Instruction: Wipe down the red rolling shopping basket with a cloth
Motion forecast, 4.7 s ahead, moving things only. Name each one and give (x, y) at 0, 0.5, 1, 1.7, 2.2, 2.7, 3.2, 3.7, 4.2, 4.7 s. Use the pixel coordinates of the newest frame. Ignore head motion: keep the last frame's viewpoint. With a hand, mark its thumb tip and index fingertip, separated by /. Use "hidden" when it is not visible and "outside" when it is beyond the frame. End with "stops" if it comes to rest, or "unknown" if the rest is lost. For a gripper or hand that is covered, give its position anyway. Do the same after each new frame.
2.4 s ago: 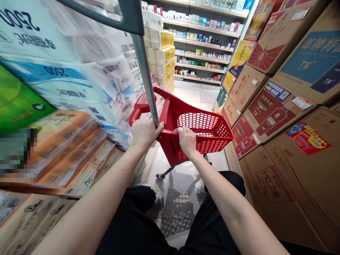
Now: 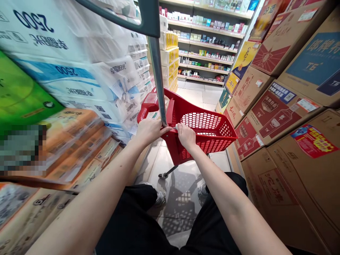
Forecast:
right hand: (179, 124)/(179, 128) (177, 127)/(178, 128) (180, 128)/(180, 130) (182, 127)/(183, 130) (179, 126)/(180, 129) (174, 135)/(177, 127) (173, 128)/(174, 127) (174, 129)/(174, 127) (177, 123)/(176, 127) (178, 123)/(176, 128)

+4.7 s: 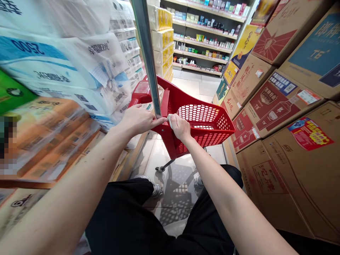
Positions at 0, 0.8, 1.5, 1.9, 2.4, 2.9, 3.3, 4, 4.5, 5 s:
pale grey cloth: (170, 119) (195, 129) (168, 123) (173, 126) (205, 130) (196, 128) (191, 128) (193, 129) (182, 125) (179, 125)
right hand: (172, 116)/(171, 121) (196, 128)/(195, 127) (167, 124)/(168, 121) (175, 128)/(174, 124) (207, 129)/(205, 128) (199, 128)/(197, 127) (193, 128)/(191, 126) (195, 129)/(193, 127) (185, 125)/(183, 126) (179, 124)/(180, 124)

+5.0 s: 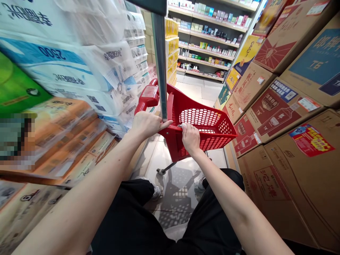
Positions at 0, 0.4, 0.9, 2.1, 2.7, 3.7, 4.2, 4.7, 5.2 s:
pale grey cloth: (183, 127) (175, 126) (175, 125) (175, 122) (172, 127) (203, 134) (204, 134) stops
left hand: (170, 122)/(157, 123) (170, 121)/(157, 123) (170, 122)/(157, 123) (170, 122)/(158, 122) (171, 122)/(158, 122) (171, 124)/(158, 124) (172, 123)/(158, 125) (172, 125)/(158, 127) (173, 128)/(159, 131)
right hand: (184, 126)/(184, 126) (175, 126)/(175, 124) (174, 127)/(174, 123) (175, 121)/(176, 124) (172, 128)/(172, 123) (203, 134)/(202, 130) (204, 134)/(203, 130) (205, 135)/(204, 131) (207, 136)/(206, 133)

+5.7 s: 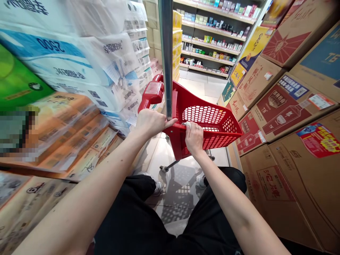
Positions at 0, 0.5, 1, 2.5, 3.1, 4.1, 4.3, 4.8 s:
red rolling shopping basket: (191, 118) (192, 118) (191, 118) (192, 119) (193, 117) (197, 117) stops
pale grey cloth: (188, 125) (178, 123) (176, 125) (187, 126) (179, 123) (186, 121) (182, 122) (194, 123)
right hand: (189, 127)/(187, 124) (177, 124)/(176, 122) (175, 126)/(176, 122) (188, 127)/(186, 123) (180, 126)/(179, 120) (187, 119)/(187, 122) (181, 125)/(180, 120) (197, 123)/(196, 124)

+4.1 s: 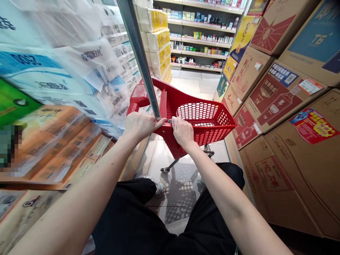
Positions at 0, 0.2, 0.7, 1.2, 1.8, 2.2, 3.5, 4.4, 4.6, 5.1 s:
pale grey cloth: (173, 121) (167, 123) (183, 123) (185, 126) (169, 119) (172, 122) (179, 126) (175, 122) (177, 122) (190, 126)
left hand: (165, 120)/(153, 122) (165, 120)/(152, 123) (165, 120)/(152, 123) (164, 120)/(152, 123) (168, 119)/(156, 123) (165, 128)/(158, 129) (160, 114)/(158, 129) (160, 114)/(160, 129) (160, 116)/(161, 130) (172, 122)/(173, 134)
right hand: (173, 120)/(175, 123) (166, 126)/(167, 121) (185, 122)/(184, 124) (187, 132)/(186, 123) (169, 118)/(169, 121) (172, 120)/(171, 126) (185, 126)/(178, 121) (187, 119)/(180, 123) (188, 122)/(181, 123) (202, 122)/(193, 125)

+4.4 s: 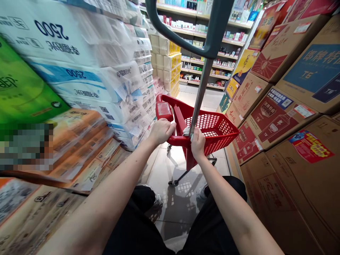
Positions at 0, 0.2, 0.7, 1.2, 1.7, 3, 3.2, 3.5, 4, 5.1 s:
red rolling shopping basket: (194, 126) (196, 127) (201, 130) (201, 126) (198, 125) (196, 122) (194, 122) (194, 123) (192, 122) (182, 116)
pale grey cloth: (188, 132) (189, 132) (200, 137) (201, 133) (200, 130) (206, 110) (210, 115) (209, 129) (204, 134) (209, 117)
left hand: (176, 124)/(174, 137) (177, 125)/(175, 138) (187, 131)/(185, 142) (185, 125)/(183, 138) (184, 125)/(183, 137) (188, 127)/(186, 137) (192, 130)/(190, 140) (196, 132)/(196, 139) (177, 113)/(176, 114) (174, 110)/(171, 117)
right hand: (198, 130)/(191, 133) (199, 133)/(192, 133) (211, 133)/(202, 135) (201, 134)/(202, 129) (199, 131)/(204, 124) (216, 103)/(230, 87) (216, 115)/(228, 103) (211, 129)/(216, 122) (216, 126)/(212, 131) (212, 126)/(209, 127)

